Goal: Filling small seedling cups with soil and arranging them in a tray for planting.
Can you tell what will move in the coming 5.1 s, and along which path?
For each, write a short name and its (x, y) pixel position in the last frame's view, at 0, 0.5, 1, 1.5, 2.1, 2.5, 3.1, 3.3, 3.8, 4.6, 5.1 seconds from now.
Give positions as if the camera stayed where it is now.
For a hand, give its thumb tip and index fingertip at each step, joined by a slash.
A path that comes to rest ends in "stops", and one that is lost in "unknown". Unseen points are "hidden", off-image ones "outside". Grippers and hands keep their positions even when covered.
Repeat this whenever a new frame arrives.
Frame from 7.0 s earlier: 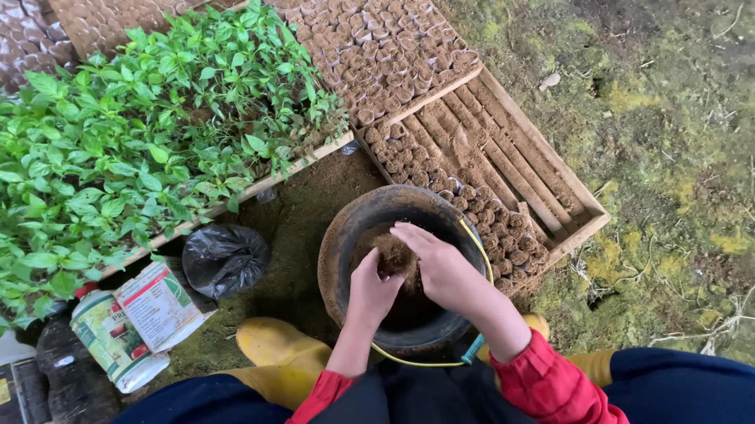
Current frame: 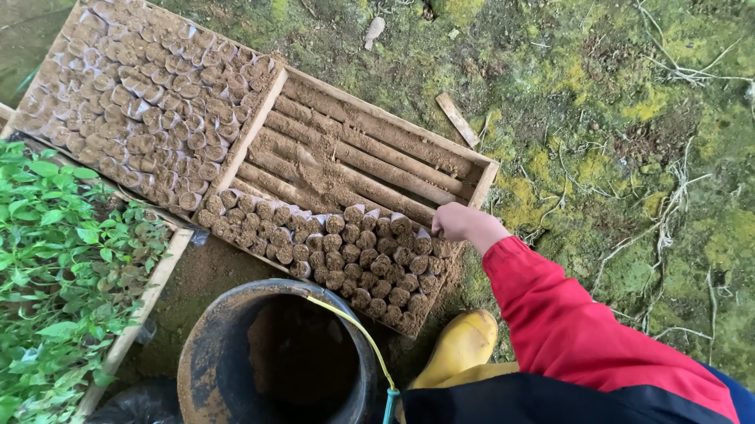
small clear plastic seedling cup: hidden hidden hidden hidden (294, 399) (291, 414) outside outside outside (275, 411) outside
right hand: (450, 234)/(439, 236) (420, 214)/(405, 214) (344, 338)/(335, 339) (364, 328)/(359, 326) (296, 390)/(294, 386) (297, 394)/(289, 383) (289, 417)/(286, 410) (287, 410)/(283, 407) (387, 344)/(375, 333) (297, 398)/(303, 385) (297, 409)/(301, 401)

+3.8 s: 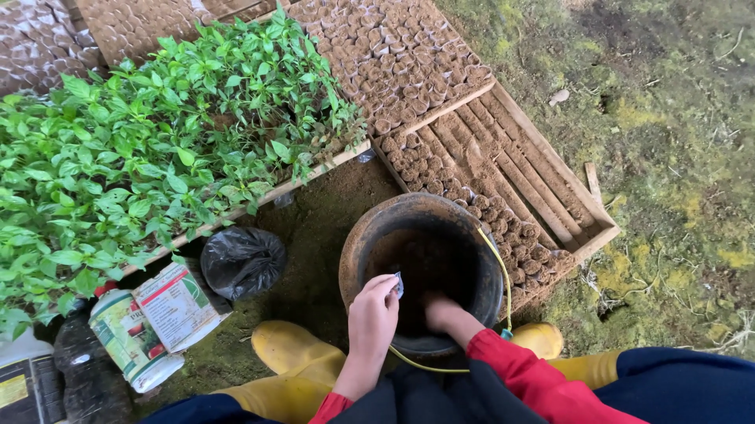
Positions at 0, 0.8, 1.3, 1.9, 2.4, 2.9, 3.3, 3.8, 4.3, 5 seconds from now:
left hand: (392, 295)/(395, 280) (395, 295)/(399, 281) (393, 291)/(393, 283) (400, 299)/(404, 285) (403, 300)/(407, 284) (406, 303)/(411, 282) (405, 302)/(412, 282) (407, 305)/(412, 285) (403, 300)/(405, 277) (406, 300)/(407, 278)
right hand: (432, 318)/(423, 307) (408, 289)/(410, 286) (403, 297)/(404, 295) (424, 250)/(414, 257) (429, 248)/(421, 261) (407, 292)/(411, 283) (424, 257)/(419, 260) (429, 253)/(425, 284) (438, 279)/(438, 278) (421, 289)/(413, 283)

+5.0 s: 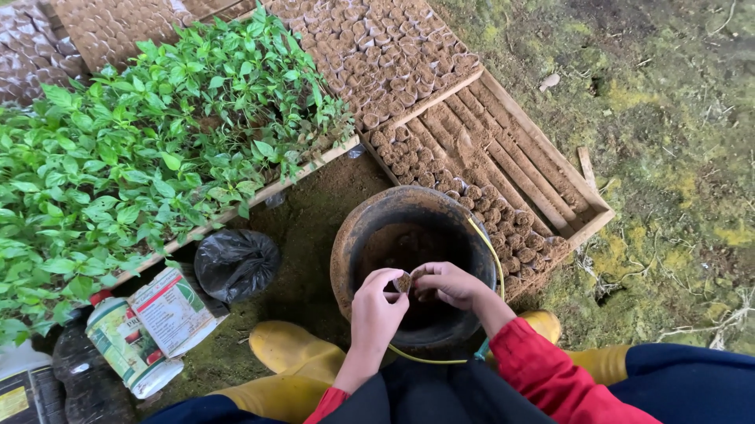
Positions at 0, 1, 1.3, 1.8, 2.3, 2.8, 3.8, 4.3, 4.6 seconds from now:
right hand: (418, 285)/(410, 280) (410, 250)/(408, 253) (406, 240)/(400, 259) (409, 264)/(400, 257) (406, 283)/(401, 262) (428, 286)/(435, 279) (406, 276)/(410, 258) (408, 238)/(409, 251) (404, 223)/(398, 257)

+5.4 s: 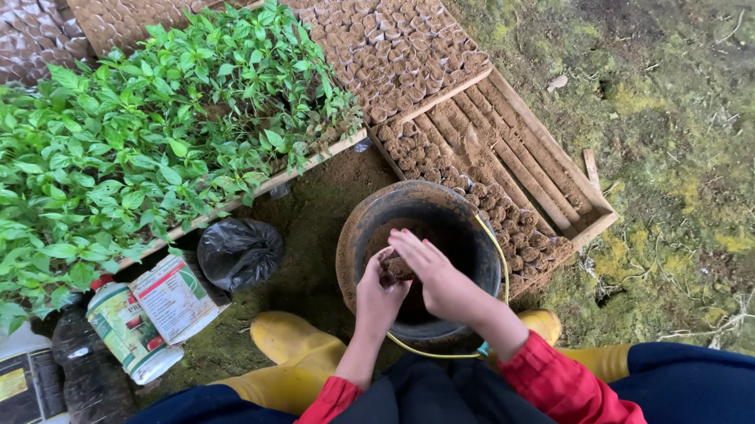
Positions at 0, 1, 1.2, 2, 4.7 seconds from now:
small clear plastic seedling cup: (395, 270) (398, 273) (401, 274) (395, 269) (494, 190)
left hand: (409, 278)/(392, 249) (419, 280)/(403, 257) (413, 282)/(407, 258) (408, 287)/(392, 250) (433, 338)/(445, 324)
right hand: (443, 281)/(392, 236) (421, 284)/(417, 276) (429, 261)/(422, 252) (432, 286)/(397, 243) (526, 182)/(506, 175)

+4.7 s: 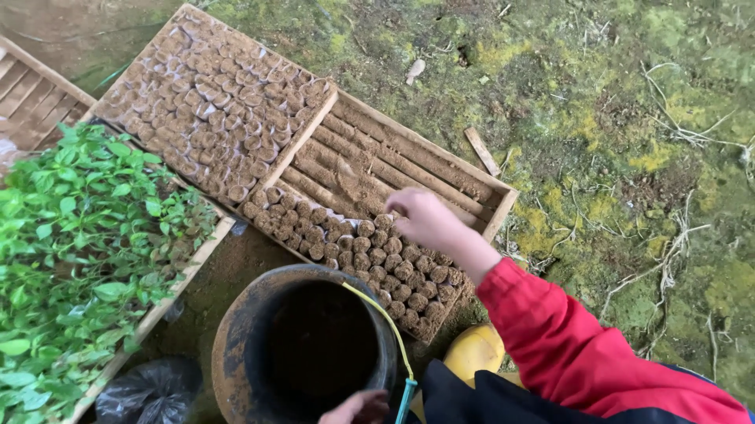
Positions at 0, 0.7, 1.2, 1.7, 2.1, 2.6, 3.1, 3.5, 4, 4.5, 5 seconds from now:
small clear plastic seedling cup: hidden hidden (319, 352) (301, 387) (319, 391) (297, 388) (289, 396) (298, 384) (315, 381) (312, 389) (307, 389)
left hand: (378, 420)/(389, 395) outside/(328, 398) (309, 404)/(297, 371) (323, 388)/(321, 368) (339, 392)/(332, 371) (309, 391)/(307, 373) (304, 408)/(290, 379) (308, 400)/(299, 376) (323, 397)/(314, 370) (323, 400)/(313, 376) (318, 400)/(308, 372)
right hand: (407, 219)/(386, 218) (378, 333)/(376, 330) (355, 381)/(327, 359) (324, 418)/(295, 404) (330, 391)/(323, 382) (339, 330)/(338, 323) (377, 364)/(377, 357) (333, 342)/(332, 346) (296, 338)/(294, 360) (280, 370)/(278, 397) (312, 394)/(318, 354)

